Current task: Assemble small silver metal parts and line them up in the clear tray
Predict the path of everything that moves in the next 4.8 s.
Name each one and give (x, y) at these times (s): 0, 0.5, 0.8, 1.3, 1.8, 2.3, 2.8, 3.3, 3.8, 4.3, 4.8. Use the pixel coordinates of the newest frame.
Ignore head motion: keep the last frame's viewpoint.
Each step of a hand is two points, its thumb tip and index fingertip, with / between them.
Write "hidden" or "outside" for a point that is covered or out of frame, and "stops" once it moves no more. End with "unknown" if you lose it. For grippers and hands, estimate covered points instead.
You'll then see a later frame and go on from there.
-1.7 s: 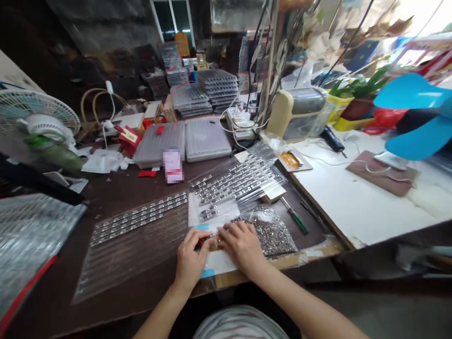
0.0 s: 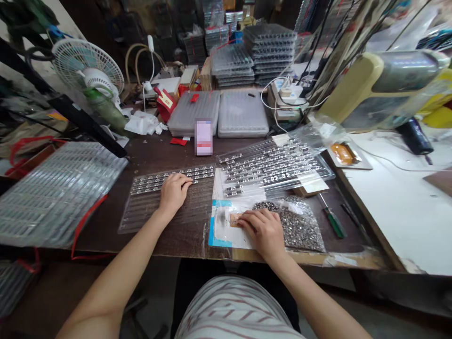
small silver metal part: hidden hidden hidden (232, 219) (241, 220) (230, 211) (227, 211) (250, 220) (250, 220) (217, 191) (201, 180)
right hand: (241, 219)/(242, 219) (236, 218)/(246, 215) (257, 219)/(266, 223) (260, 215)/(255, 207) (266, 218)/(257, 210) (241, 220)/(239, 218) (245, 216)/(239, 210) (257, 219)/(253, 215) (259, 218)/(253, 214) (242, 221)/(243, 221) (246, 219)/(244, 210)

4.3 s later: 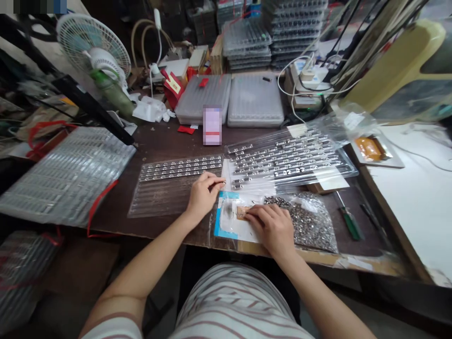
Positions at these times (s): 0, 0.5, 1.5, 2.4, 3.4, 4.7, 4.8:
small silver metal part: (224, 182) (208, 169) stops
small silver metal part: hidden hidden (224, 201) (247, 212) (234, 202) (259, 214) (260, 212)
left hand: (222, 181)/(225, 178) (207, 169)/(209, 169) (225, 199)/(228, 199) (247, 213)/(251, 210) (235, 201)/(238, 199) (258, 215)/(259, 213) (257, 215)/(258, 214)
right hand: (248, 213)/(250, 214) (253, 212)/(251, 203) (259, 204)/(256, 203) (267, 216)/(262, 213) (252, 211)/(249, 203) (269, 213)/(265, 210) (269, 213)/(264, 209)

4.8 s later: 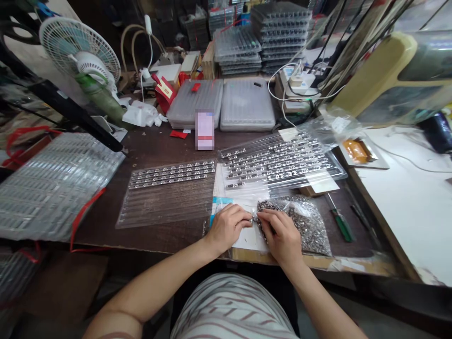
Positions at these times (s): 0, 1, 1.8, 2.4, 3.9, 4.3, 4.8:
small silver metal part: (254, 218) hidden (211, 175) stops
small silver metal part: (239, 185) (239, 185) (234, 214) (241, 220) (252, 220) (251, 221) (187, 181)
left hand: (251, 221)/(252, 220) (218, 178)/(219, 177) (233, 217)/(236, 213) (241, 218)/(243, 218) (252, 222)/(252, 219) (252, 222)/(253, 223) (184, 181)/(187, 180)
right hand: (263, 218)/(258, 215) (242, 218)/(239, 212) (267, 217)/(267, 215) (268, 219)/(262, 214) (269, 217)/(268, 213) (272, 217)/(268, 209) (242, 221)/(243, 220)

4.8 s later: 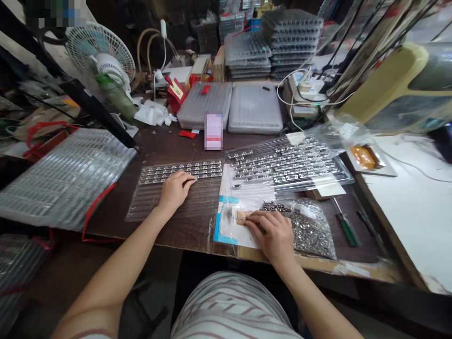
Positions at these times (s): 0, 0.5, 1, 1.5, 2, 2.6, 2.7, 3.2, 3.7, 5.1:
small silver metal part: (195, 179) (184, 182) stops
small silver metal part: (237, 186) (238, 185) (227, 197) (246, 216) (248, 218) (240, 207) (241, 208) (255, 214) (259, 220) (174, 183)
left hand: (192, 179)/(195, 178) (241, 186)/(241, 185) (227, 191)/(232, 192) (246, 218)/(249, 214) (248, 218)/(249, 216) (240, 208)/(241, 206) (241, 209)/(242, 208) (254, 214)/(257, 212) (258, 220)/(259, 219) (237, 175)/(236, 176)
right hand: (249, 220)/(249, 220) (248, 217)/(245, 214) (273, 218)/(273, 216) (276, 217)/(275, 217) (283, 219)/(274, 209) (248, 217)/(245, 215) (250, 217)/(247, 212) (272, 214)/(271, 210) (277, 214)/(273, 208) (269, 221)/(273, 210)

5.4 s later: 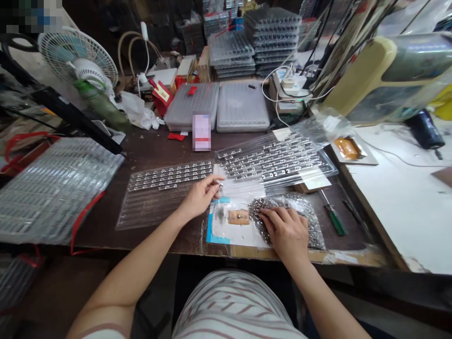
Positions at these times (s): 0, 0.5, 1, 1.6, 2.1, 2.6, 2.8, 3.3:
small silver metal part: (220, 186) (238, 215) (239, 217) (231, 210) (230, 209) (243, 214) (248, 218) (247, 219)
left hand: (218, 185)/(223, 182) (237, 217)/(240, 212) (239, 217)/(240, 213) (232, 211)/(234, 208) (232, 211)/(234, 207) (243, 216)/(245, 212) (249, 219)/(251, 216) (248, 219)/(250, 219)
right hand: (262, 213)/(263, 211) (265, 213)/(261, 208) (266, 213)/(262, 209) (240, 215)/(239, 214) (238, 216)/(234, 212) (260, 214)/(260, 208) (262, 214)/(260, 208) (268, 216)/(260, 209)

